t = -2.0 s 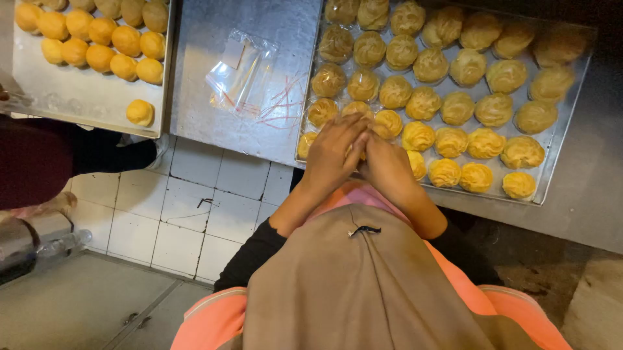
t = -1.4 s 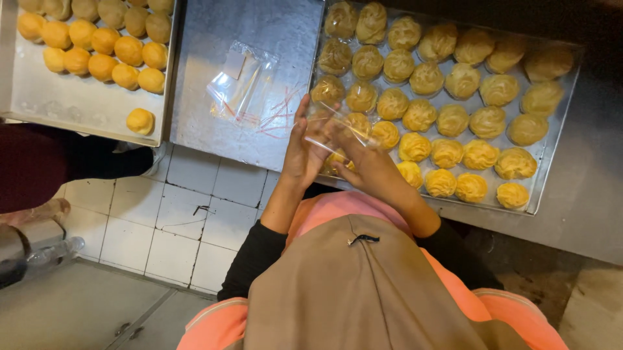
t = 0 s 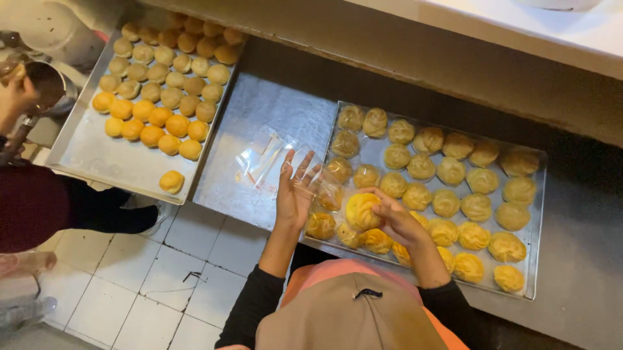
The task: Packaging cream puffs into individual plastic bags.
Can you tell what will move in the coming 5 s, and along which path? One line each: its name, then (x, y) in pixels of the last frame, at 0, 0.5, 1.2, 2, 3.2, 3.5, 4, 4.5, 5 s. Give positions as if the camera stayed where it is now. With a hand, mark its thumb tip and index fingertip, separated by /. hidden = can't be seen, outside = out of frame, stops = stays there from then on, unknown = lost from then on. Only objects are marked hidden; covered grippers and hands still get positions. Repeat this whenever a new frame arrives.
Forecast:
swirled golden cream puff: (363, 211) (364, 194) (344, 195) (321, 181) (366, 214) (369, 220) (349, 220) (362, 217) (354, 208)
small clear plastic bag: (319, 183) (324, 183) (331, 181) (326, 186) (368, 216) (369, 220) (351, 215) (362, 215) (355, 208)
left hand: (288, 166)/(291, 151) (287, 167)/(288, 147) (307, 181)/(313, 155) (326, 184)/(343, 182) (371, 224)/(370, 214) (370, 226)/(364, 227) (267, 169)/(271, 171) (346, 211)/(345, 193) (333, 186)/(329, 193)
right hand: (374, 204)/(360, 189) (384, 201)/(369, 178) (363, 205)/(361, 182) (362, 225)/(343, 197) (373, 215)/(369, 217) (369, 217)/(368, 216) (372, 209)/(371, 208) (376, 207)/(376, 206) (383, 197)/(384, 198)

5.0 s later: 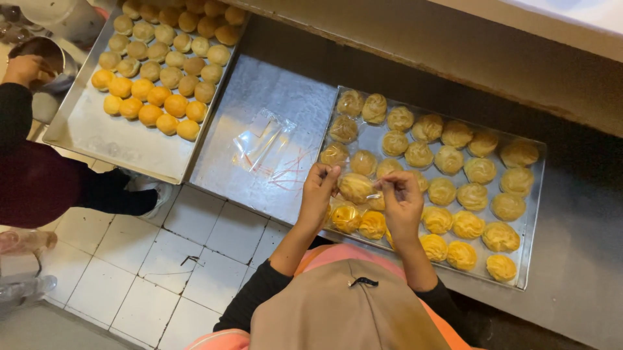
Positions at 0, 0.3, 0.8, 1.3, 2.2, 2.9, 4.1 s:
swirled golden cream puff: (356, 188) (350, 188) (342, 189) (384, 137) (373, 134) stops
small clear plastic bag: (357, 188) (350, 188) (342, 189) (384, 137) (373, 134) stops
small clear plastic bag: hidden hidden hidden hidden hidden (262, 139) (350, 147)
left hand: (337, 167)/(332, 174) (335, 172)/(320, 171) (324, 181)/(307, 179) (293, 165)/(294, 160) (291, 140)/(295, 133) (258, 148)/(257, 145) (342, 172)/(337, 154)
right hand: (385, 179)/(387, 180) (374, 188)/(362, 177) (355, 190)/(353, 184) (403, 129)/(406, 125) (378, 147)/(383, 132) (379, 161)/(377, 155) (374, 157)/(380, 164)

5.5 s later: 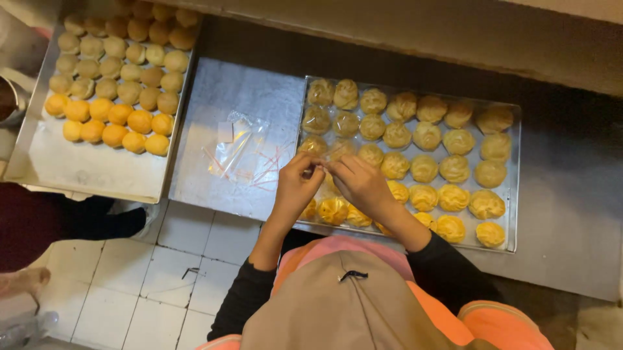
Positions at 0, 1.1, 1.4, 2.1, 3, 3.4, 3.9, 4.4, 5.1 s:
oval golden cream puff: (346, 94) (346, 94) (346, 94) (343, 98) (340, 162) (329, 160) (322, 157) (311, 160) (314, 152)
small clear plastic bag: (328, 156) (322, 160) (296, 169) (253, 163) (296, 144) (300, 142) (308, 135) (312, 149) (317, 154)
left hand: (322, 169)/(326, 166) (306, 167)/(281, 144) (259, 150)/(259, 137) (219, 157)/(224, 144) (260, 145)/(269, 127) (260, 160)/(255, 128) (326, 176)/(288, 132) (325, 187)/(297, 138) (296, 172)/(313, 153)
right hand: (332, 171)/(328, 168) (318, 192)/(317, 157) (313, 199)/(305, 168) (345, 107)/(355, 82) (357, 168)/(343, 151) (351, 172)/(337, 151) (344, 183)/(343, 162) (334, 184)/(335, 168) (335, 177)/(335, 175)

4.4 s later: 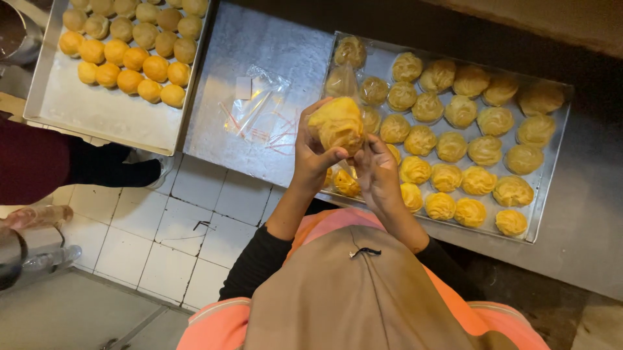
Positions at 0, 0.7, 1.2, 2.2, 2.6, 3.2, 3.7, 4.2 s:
oval golden cream puff: (337, 124) (340, 116) (369, 160) (388, 141) (384, 147) (383, 148) (366, 139) (351, 140)
small clear plastic bag: (339, 112) (344, 119) (370, 160) (385, 139) (384, 144) (383, 146) (366, 140) (351, 140)
left hand: (350, 155)/(324, 99) (319, 136)/(338, 117) (386, 152)/(386, 128) (303, 107)/(305, 110) (299, 113)/(295, 109) (368, 141)/(365, 137) (351, 124)/(337, 131) (335, 126)/(319, 135)
right hand: (358, 153)/(361, 136) (361, 145)/(361, 143) (386, 149)/(388, 151) (414, 137)/(412, 138) (405, 137)/(404, 136) (407, 136)/(406, 137) (392, 139)/(382, 125) (360, 141)/(360, 137)

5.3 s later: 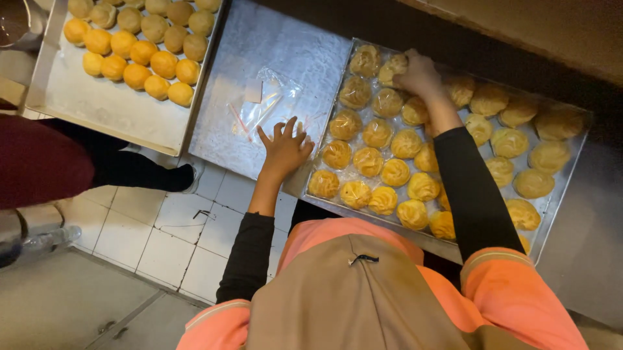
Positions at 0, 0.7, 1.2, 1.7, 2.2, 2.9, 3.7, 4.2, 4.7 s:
oval golden cream puff: (393, 70) (401, 80) stops
small clear plastic bag: (393, 70) (401, 80) stops
small clear plastic bag: hidden (262, 110) (259, 115) (334, 175) (368, 159) (379, 151) (374, 165) (327, 148) (350, 153)
left hand: (311, 144)/(304, 138) (266, 129)/(264, 126) (257, 113)/(257, 113) (332, 149)/(329, 166) (359, 173)/(354, 140) (371, 155)/(380, 149) (354, 150)/(344, 114) (301, 130)/(307, 117) (327, 138)/(331, 120)
right hand: (399, 81)/(407, 57) (419, 88)/(427, 60) (432, 107)/(435, 89) (342, 181)/(341, 132) (387, 152)/(386, 163) (379, 173)/(385, 168) (365, 197)/(368, 153) (382, 204)/(400, 195) (382, 211)/(395, 187)

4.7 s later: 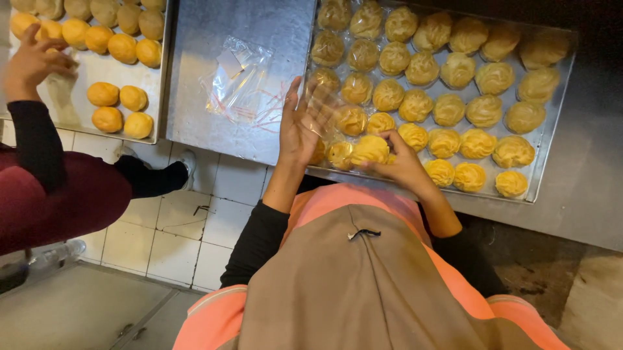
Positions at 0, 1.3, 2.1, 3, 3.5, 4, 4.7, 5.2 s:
round yellow cream puff: (371, 152) (337, 112) (384, 144) (402, 143) (399, 119) (405, 127) (388, 129) (374, 122)
small clear plastic bag: (322, 110) (342, 113) (385, 143) (401, 139) (400, 116) (405, 124) (390, 128) (376, 122)
left hand: (294, 95)/(298, 77) (341, 123)/(350, 107) (392, 140)/(400, 85) (403, 139)/(396, 142) (243, 65)/(237, 59) (341, 110)/(344, 98) (366, 103)/(364, 107) (353, 100)/(342, 113)
right hand: (366, 167)/(377, 140) (400, 144)/(364, 110) (399, 136)/(395, 138) (402, 130)/(407, 127) (440, 118)/(447, 116) (439, 121)/(444, 120) (435, 118)/(440, 118) (389, 136)/(392, 115)

